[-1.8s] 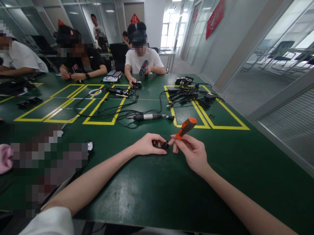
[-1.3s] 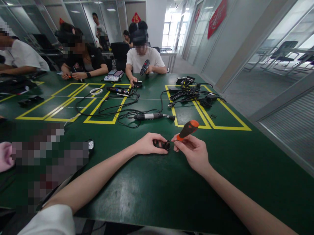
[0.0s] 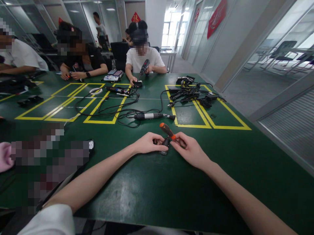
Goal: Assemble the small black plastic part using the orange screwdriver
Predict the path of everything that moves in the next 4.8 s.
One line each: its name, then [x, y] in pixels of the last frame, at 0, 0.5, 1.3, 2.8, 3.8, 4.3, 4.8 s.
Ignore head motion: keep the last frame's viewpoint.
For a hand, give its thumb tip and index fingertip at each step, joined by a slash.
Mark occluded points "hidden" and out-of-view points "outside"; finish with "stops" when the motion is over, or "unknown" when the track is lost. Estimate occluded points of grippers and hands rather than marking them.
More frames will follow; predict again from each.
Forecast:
orange and black screwdriver: [170, 133] [165, 136] [167, 135] [187, 127] [175, 131] [190, 127] [197, 127]
small black plastic part: [163, 144] [163, 144] [163, 144] [164, 138] stops
left hand: [169, 150]/[164, 149] [169, 151]/[164, 149] [169, 151]/[166, 148] [165, 145]/[166, 137] [166, 142]/[167, 136] stops
right hand: [172, 142]/[173, 144] [169, 144]/[170, 146] [170, 142]/[170, 144] [178, 136]/[182, 141] [171, 139]/[172, 144] [185, 132]/[185, 141] [191, 129]/[186, 143]

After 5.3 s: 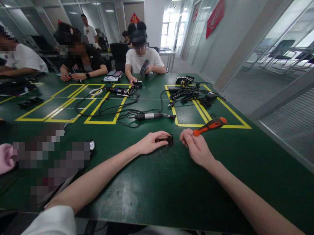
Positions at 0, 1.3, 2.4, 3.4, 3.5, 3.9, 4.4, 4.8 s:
orange and black screwdriver: [206, 127] [187, 122] [191, 120] [185, 122] [183, 122] [183, 124] [184, 121] [185, 120]
right hand: [183, 132]/[181, 143] [172, 136]/[178, 136] [181, 131]/[180, 130] [176, 133]/[176, 136] [176, 133]/[175, 137] [174, 135]/[178, 131] [177, 133]/[175, 133] [177, 132]/[177, 136]

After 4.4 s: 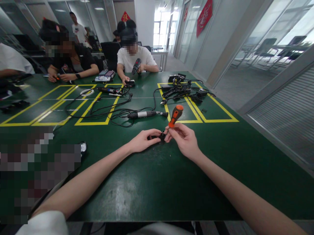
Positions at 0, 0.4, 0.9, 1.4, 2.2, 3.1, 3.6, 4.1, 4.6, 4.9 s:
right hand: [168, 130]/[167, 130] [168, 128]/[169, 133] [169, 128]/[168, 132] [167, 129]/[168, 132] [168, 130]/[169, 129] [170, 131]/[172, 125] [170, 130]/[172, 124] [170, 129]/[175, 121] [170, 129]/[174, 121] [169, 129]/[167, 124]

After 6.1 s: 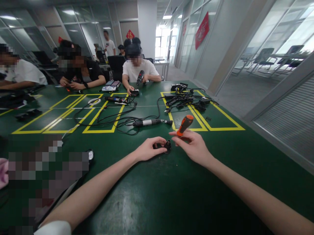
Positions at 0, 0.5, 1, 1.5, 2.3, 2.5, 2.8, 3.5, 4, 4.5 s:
orange and black screwdriver: [184, 126] [180, 122] [182, 123] [182, 125] [178, 124] [182, 121] [178, 122] [176, 122] [183, 127] [185, 126]
right hand: [171, 137]/[169, 136] [172, 136]/[182, 109] [173, 131]/[178, 112] [179, 127]/[178, 115] [175, 110]/[178, 120] [177, 106]/[182, 120] [178, 108]/[180, 118] [176, 106]/[172, 124] [194, 110]/[177, 130] [194, 108]/[179, 132]

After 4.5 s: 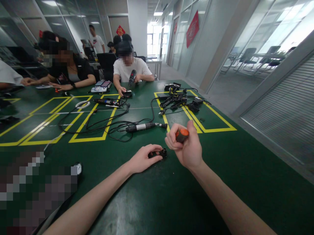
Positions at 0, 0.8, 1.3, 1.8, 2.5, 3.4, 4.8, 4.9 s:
orange and black screwdriver: [181, 136] [174, 135] [174, 129] [176, 129] [175, 129] [176, 130] [177, 132] [178, 131]
right hand: [190, 117]/[175, 141] [171, 119]/[169, 137] [171, 114]/[169, 130] [172, 115]/[172, 132] [174, 114]/[173, 123] [174, 116]/[172, 124] [183, 118]/[173, 129] [183, 118]/[172, 130]

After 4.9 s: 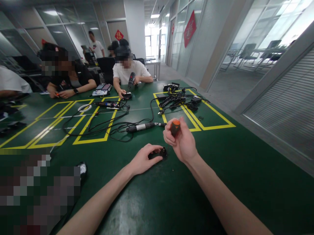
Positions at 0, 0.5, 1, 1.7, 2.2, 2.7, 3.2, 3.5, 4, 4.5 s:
orange and black screwdriver: [175, 129] [175, 132] [170, 136] [170, 136] [172, 135] [167, 138] [170, 143] [175, 141] [169, 138] [169, 135]
left hand: [161, 158]/[163, 151] [163, 158]/[164, 152] [156, 159]/[161, 150] [156, 162]/[160, 154] stops
right hand: [178, 116]/[169, 129] [181, 118]/[169, 135] [177, 124]/[166, 134] [178, 123]/[166, 136] [178, 128]/[167, 135] [159, 146]/[159, 149] [160, 150]/[166, 153] [162, 150]/[169, 153] [162, 149]/[163, 150] [165, 146]/[162, 148]

